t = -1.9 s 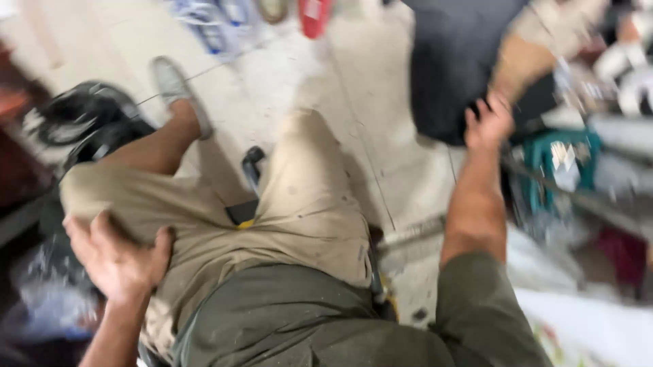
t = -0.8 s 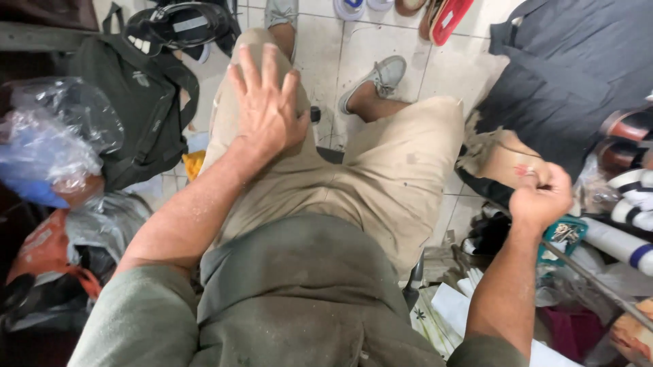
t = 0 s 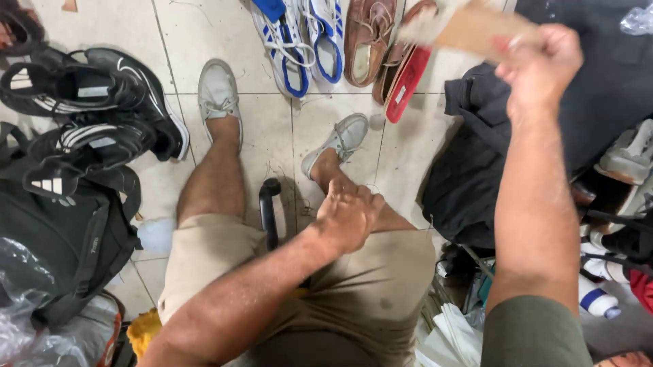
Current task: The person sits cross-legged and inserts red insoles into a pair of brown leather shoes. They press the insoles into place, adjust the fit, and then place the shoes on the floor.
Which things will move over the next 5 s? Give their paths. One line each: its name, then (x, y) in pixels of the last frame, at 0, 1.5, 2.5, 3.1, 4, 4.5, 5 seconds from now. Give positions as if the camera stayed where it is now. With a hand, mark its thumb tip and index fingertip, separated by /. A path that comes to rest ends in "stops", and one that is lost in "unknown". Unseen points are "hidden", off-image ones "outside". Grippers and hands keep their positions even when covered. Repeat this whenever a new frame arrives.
brown leather boat shoe: (400, 51) (389, 50) (451, 85) outside outside stops
brown leather boat shoe: (367, 39) (366, 47) (421, 104) outside outside stops
red insole with white sticker: (408, 82) (425, 42) hidden (338, 353) outside outside outside
red insole with tan underside: hidden (396, 46) (508, 71) outside outside outside outside
left hand: (359, 219)/(372, 201) (363, 246)/(370, 228) (392, 208)/(395, 187) outside/(175, 336) outside outside outside
right hand: (511, 49)/(532, 36) (383, 90)/(396, 72) (463, 137)/(456, 121) outside outside outside outside

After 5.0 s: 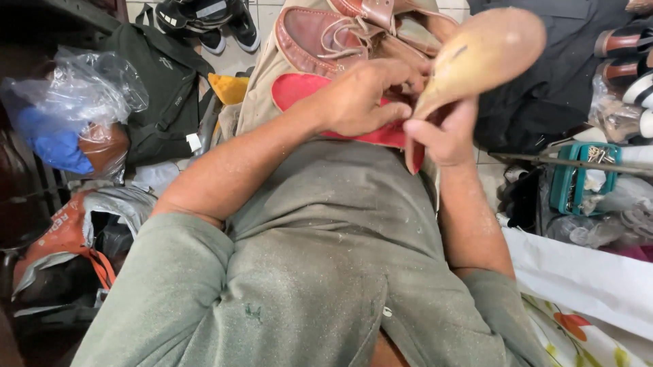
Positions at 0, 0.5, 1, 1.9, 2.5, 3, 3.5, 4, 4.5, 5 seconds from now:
brown leather boat shoe: (390, 14) outside outside outside outside outside outside outside outside outside
red insole with white sticker: (464, 69) outside outside outside (426, 3) outside outside outside outside outside
left hand: (404, 113)/(414, 96) (398, 10)/(398, 7) (382, 26)/(382, 30) (391, 16)/(398, 8) (388, 1)/outside outside (397, 25)/(395, 35) (388, 13)/(395, 6) (392, 1)/(391, 6) (384, 7)/(381, 12)
right hand: (408, 120)/(425, 74) (424, 21)/outside (428, 17)/outside (418, 29)/outside (420, 33)/outside (425, 21)/outside (422, 13)/outside (426, 8)/outside (424, 9)/outside (431, 16)/outside

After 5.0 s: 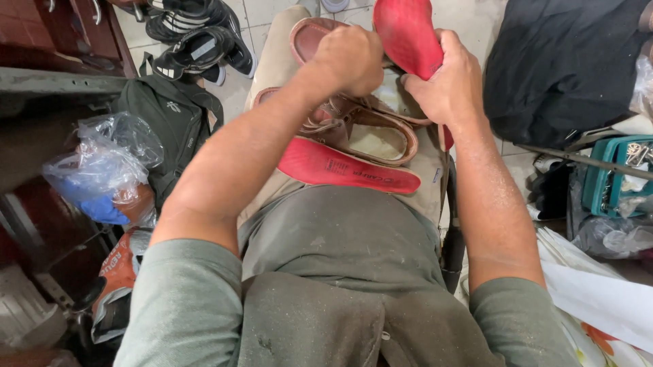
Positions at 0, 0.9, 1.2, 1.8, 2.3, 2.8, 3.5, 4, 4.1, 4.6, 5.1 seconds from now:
brown leather boat shoe: (364, 69) (355, 76) (349, 76) (356, 68) (374, 41) (393, 40) (349, 60) (341, 63) (341, 64) (338, 58) (334, 57)
red insole with white sticker: (418, 51) (417, 65) (419, 71) (437, 56) (467, 59) (464, 61) (440, 64) (410, 57) (422, 63) (438, 55) (417, 52)
left hand: (363, 64)/(363, 63) (360, 68)/(340, 70) (357, 67)/(342, 73) (360, 61)/(346, 73) (433, 55)/(428, 64) (460, 58)/(453, 79) (361, 69)/(339, 75) (345, 52)/(330, 61) stops
right hand: (411, 77)/(429, 48) (415, 109)/(432, 25) (420, 109)/(425, 52) (421, 78)/(445, 37) (454, 55)/(455, 54) (455, 62)/(456, 59) (419, 69)/(431, 44) (404, 100)/(429, 44) (406, 106)/(419, 53) (396, 75)/(398, 67) (406, 102)/(402, 45)

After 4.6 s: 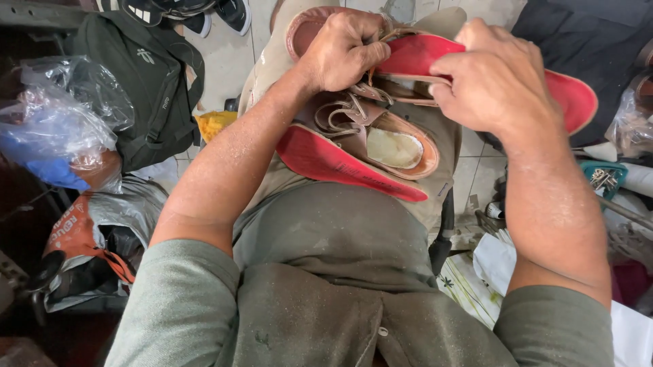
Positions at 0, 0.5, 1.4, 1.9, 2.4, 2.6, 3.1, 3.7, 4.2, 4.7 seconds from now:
red insole with white sticker: (480, 76) (460, 69) (449, 66) (452, 67) (451, 68) (451, 67) (442, 64) (431, 67) (417, 67) (415, 72)
right hand: (432, 88)/(432, 77) (438, 120)/(444, 56) (431, 94)/(430, 56) (443, 105)/(443, 62) (453, 98)/(442, 77) (455, 95)/(442, 76) (445, 86)/(438, 70) (432, 86)/(423, 74) (424, 84)/(412, 71) (420, 95)/(419, 81)

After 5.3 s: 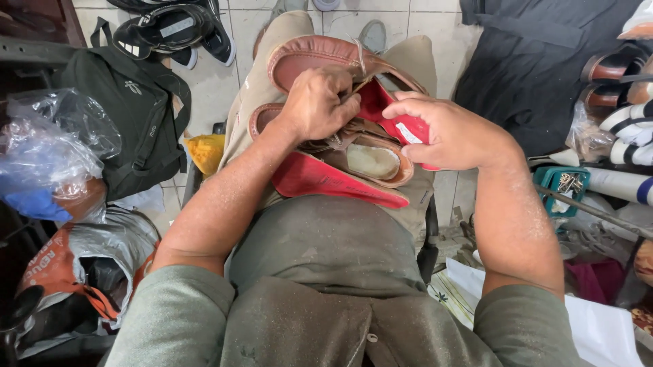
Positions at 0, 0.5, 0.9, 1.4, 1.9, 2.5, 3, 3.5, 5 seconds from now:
red insole with white sticker: (396, 120) (399, 126) (399, 125) (398, 119) (395, 110) (393, 107) (393, 103) (390, 101) (406, 101)
right hand: (410, 152)/(385, 116) (415, 163)/(391, 123) (412, 159)/(394, 122) (404, 154)/(392, 115) (404, 133)/(393, 106) (400, 123)/(393, 100) (398, 122)/(392, 99) (394, 119)/(392, 97) (436, 128)/(472, 85)

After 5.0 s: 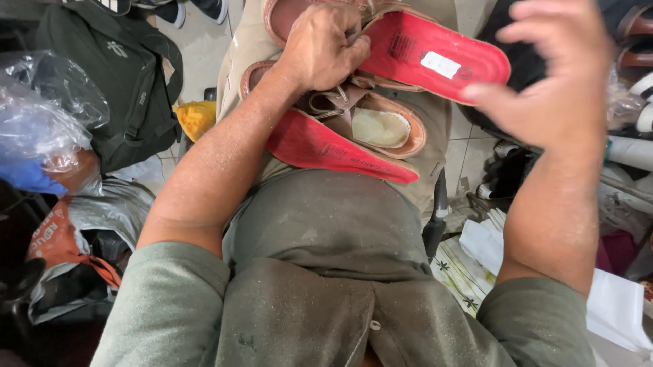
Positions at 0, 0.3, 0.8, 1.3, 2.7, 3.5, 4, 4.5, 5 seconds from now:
brown leather boat shoe: (355, 36) (352, 33) (352, 34) (351, 33) (353, 25) (362, 29) stops
red insole with white sticker: (423, 56) (420, 55) (406, 52) (418, 49) hidden (411, 48) (409, 44) (410, 36) (384, 39)
left hand: (360, 41)/(339, 45) (355, 35)/(333, 39) (358, 39)/(340, 43) (359, 35)/(341, 39) (328, 44)/(332, 31) (327, 47)/(329, 33) (341, 24)/(345, 26) (386, 39)/(365, 17) (356, 23)/(346, 34)
right hand: (457, 88)/(505, 34) (453, 83)/(458, 71) (427, 73)/(423, 59) (453, 73)/(450, 64) (407, 36)/(401, 49) (426, 101)/(420, 62) (424, 93)/(397, 52) (429, 76)/(386, 38) (408, 86)/(404, 77)

